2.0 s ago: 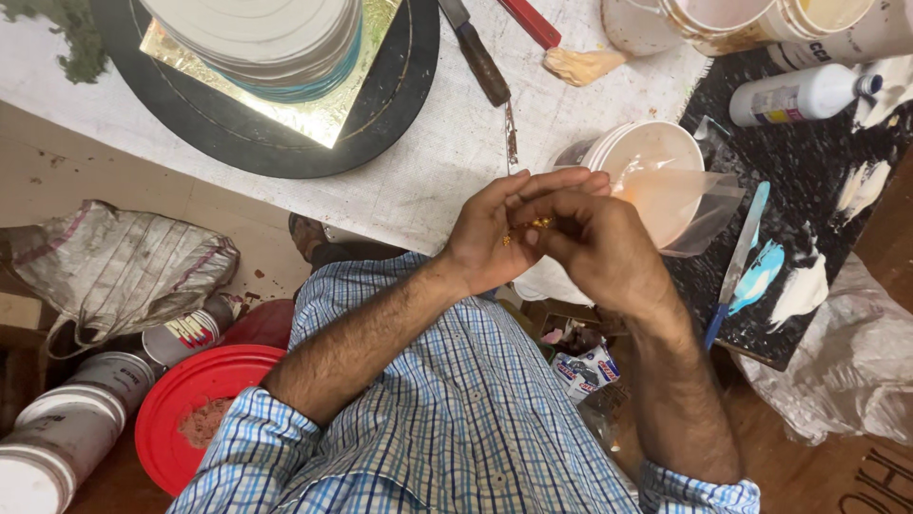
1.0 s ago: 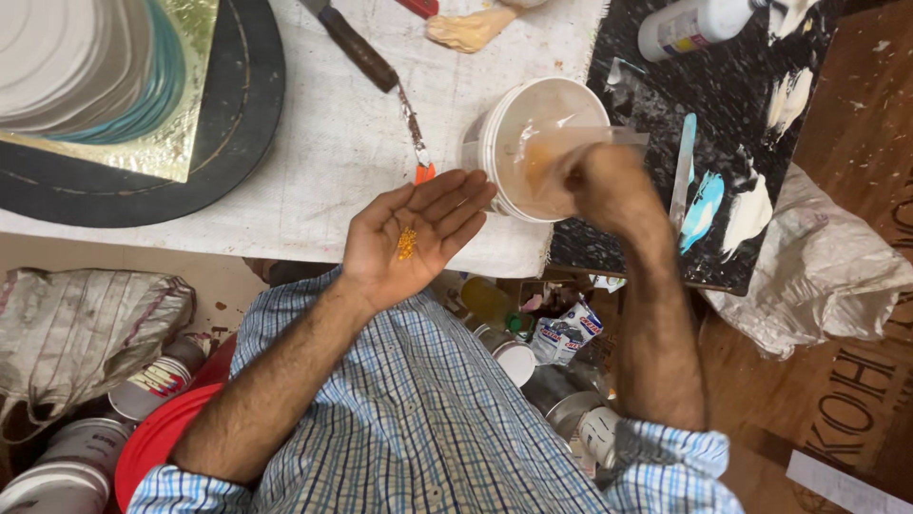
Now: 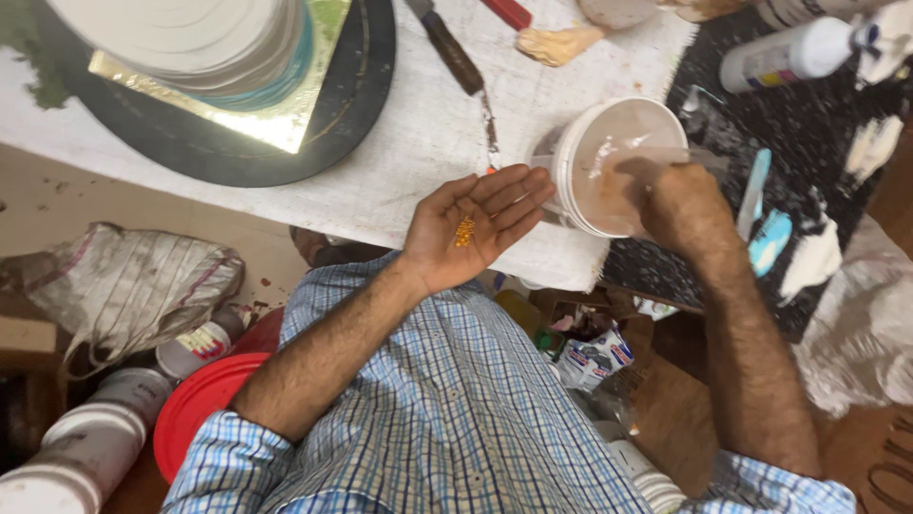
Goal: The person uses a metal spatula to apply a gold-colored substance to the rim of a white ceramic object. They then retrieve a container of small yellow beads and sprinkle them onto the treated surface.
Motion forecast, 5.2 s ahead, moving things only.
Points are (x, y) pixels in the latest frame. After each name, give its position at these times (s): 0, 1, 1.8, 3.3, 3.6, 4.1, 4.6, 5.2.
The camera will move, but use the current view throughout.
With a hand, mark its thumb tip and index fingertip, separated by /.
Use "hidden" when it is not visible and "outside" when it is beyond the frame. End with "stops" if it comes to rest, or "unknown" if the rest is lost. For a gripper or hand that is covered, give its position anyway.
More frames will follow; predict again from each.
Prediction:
small gold beads: (464, 231) (483, 228) (457, 230) (302, 267) (271, 250) (259, 248) (233, 232) (226, 227)
frosted cake on gold board: (197, 40) (197, 40) (197, 40) (197, 40) outside outside outside (339, 20)
round black cake turntable: (214, 63) (214, 63) (214, 63) (214, 63) (317, 19) (317, 24) (323, 27) (357, 48)
left hand: (476, 177)/(528, 170) (506, 167)/(564, 168) (474, 175)/(533, 174) (312, 219)/(364, 210) (267, 201)/(322, 191) (249, 199)/(300, 185) (217, 182)/(257, 164) (201, 175)/(241, 152)
right hand: (631, 195)/(621, 175) (508, 236)/(491, 211) (643, 190)/(642, 176) (561, 154)/(560, 133) (593, 116)/(592, 109) (685, 208)/(694, 206) (674, 203)/(678, 189) (552, 151)/(551, 136)

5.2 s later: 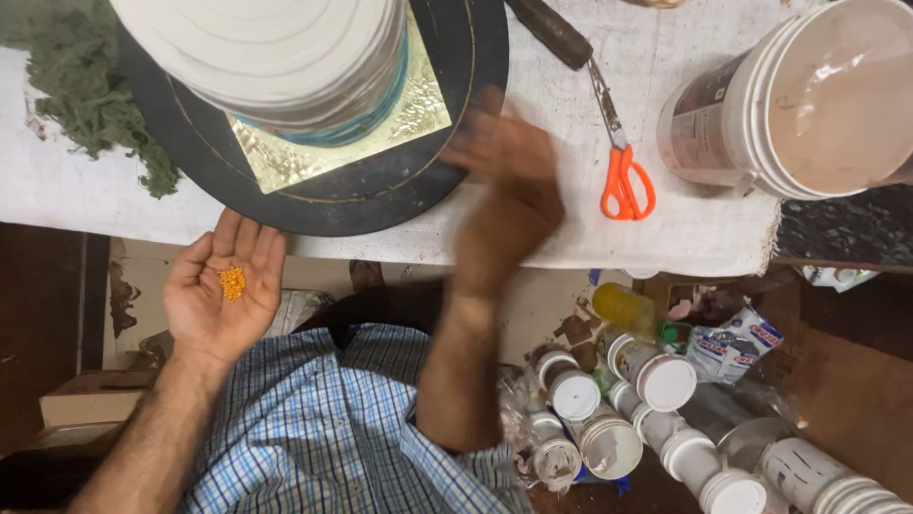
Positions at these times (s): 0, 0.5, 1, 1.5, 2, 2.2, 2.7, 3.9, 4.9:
small gold beads: (233, 283) (241, 292) (232, 280) (241, 291) (310, 286) (389, 271) (421, 285) (301, 266) (396, 255)
frosted cake on gold board: (274, 54) (235, 37) (232, 36) (226, 55) (252, 49) (252, 49) (252, 49) outside (226, 36)
round black cake turntable: (312, 74) (282, 60) (282, 58) (269, 75) (281, 69) (281, 69) (281, 69) (280, 34) (259, 61)
left hand: (200, 235)/(231, 206) (212, 249)/(241, 219) (205, 237)/(232, 209) (217, 246)/(240, 235) (299, 237)/(357, 215) (390, 224)/(451, 213) (440, 225)/(493, 217) (282, 222)/(309, 202) (398, 203)/(456, 187)
right hand: (551, 154)/(549, 133) (574, 125)/(571, 97) (494, 128)/(508, 100) (552, 183)/(575, 160) (480, 258)/(480, 240) (458, 293)/(457, 279) (438, 286)/(437, 268) (623, 74)/(629, 63) (435, 271)/(435, 248)

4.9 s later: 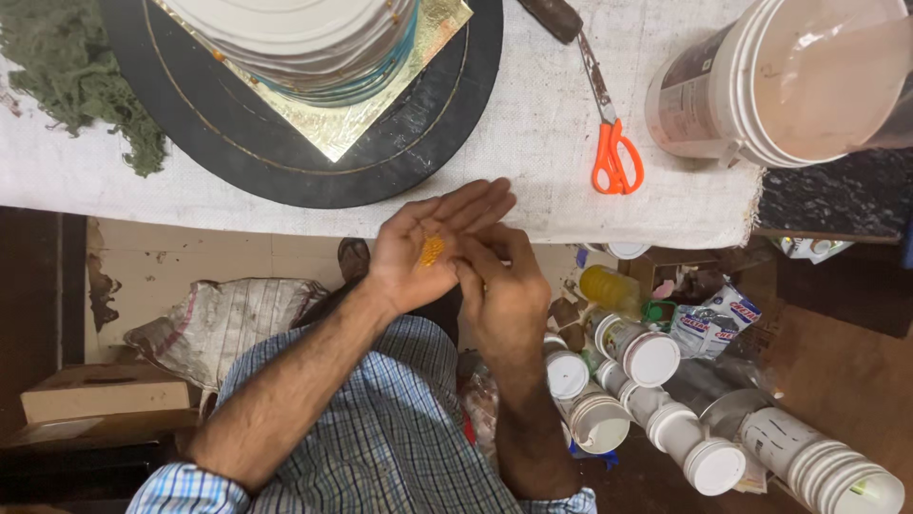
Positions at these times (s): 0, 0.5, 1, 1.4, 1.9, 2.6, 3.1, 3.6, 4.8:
small gold beads: (431, 251) (457, 268) (348, 253) (316, 272) (319, 267) (308, 275) (370, 269) (425, 285) (520, 277)
frosted cake on gold board: (300, 31) (300, 31) (271, 16) (272, 12) (265, 8) (271, 15) (269, 29) stops
left hand: (435, 199)/(492, 184) (467, 214)/(520, 203) (335, 204)/(375, 190) (295, 227)/(319, 211) (295, 229)/(325, 205) (288, 234)/(320, 211) (364, 224)/(416, 207) (433, 243)/(483, 235) (531, 228)/(583, 223)
right hand: (468, 269)/(469, 245) (470, 269)/(467, 251) (644, 118)/(642, 96) (612, 124)/(594, 106) (530, 93)/(524, 70) (526, 141)/(512, 127) (436, 269)/(433, 251) (446, 297)/(447, 287) (650, 328)/(648, 311)

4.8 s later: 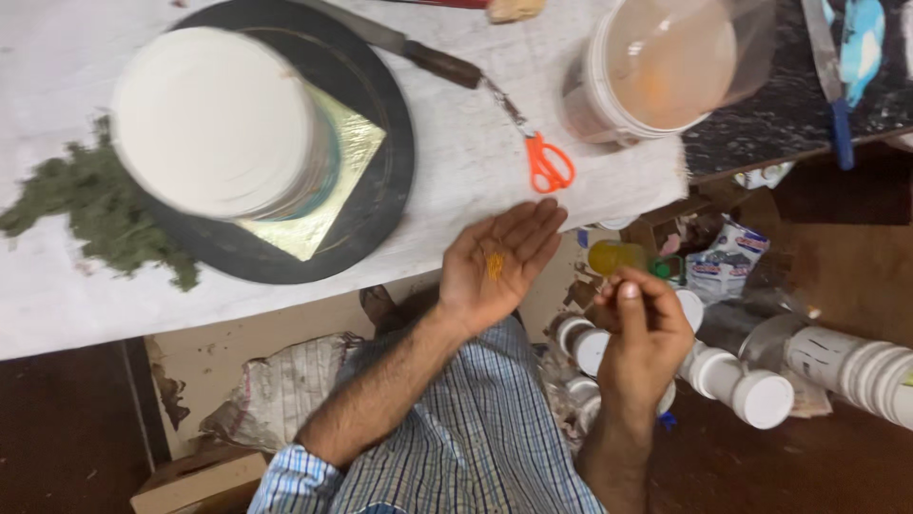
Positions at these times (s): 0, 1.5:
small gold beads: (494, 266) (826, 172)
left hand: (493, 219)/(538, 203) (587, 208)/(674, 103)
right hand: (619, 283)/(615, 268) (843, 140)/(797, 132)

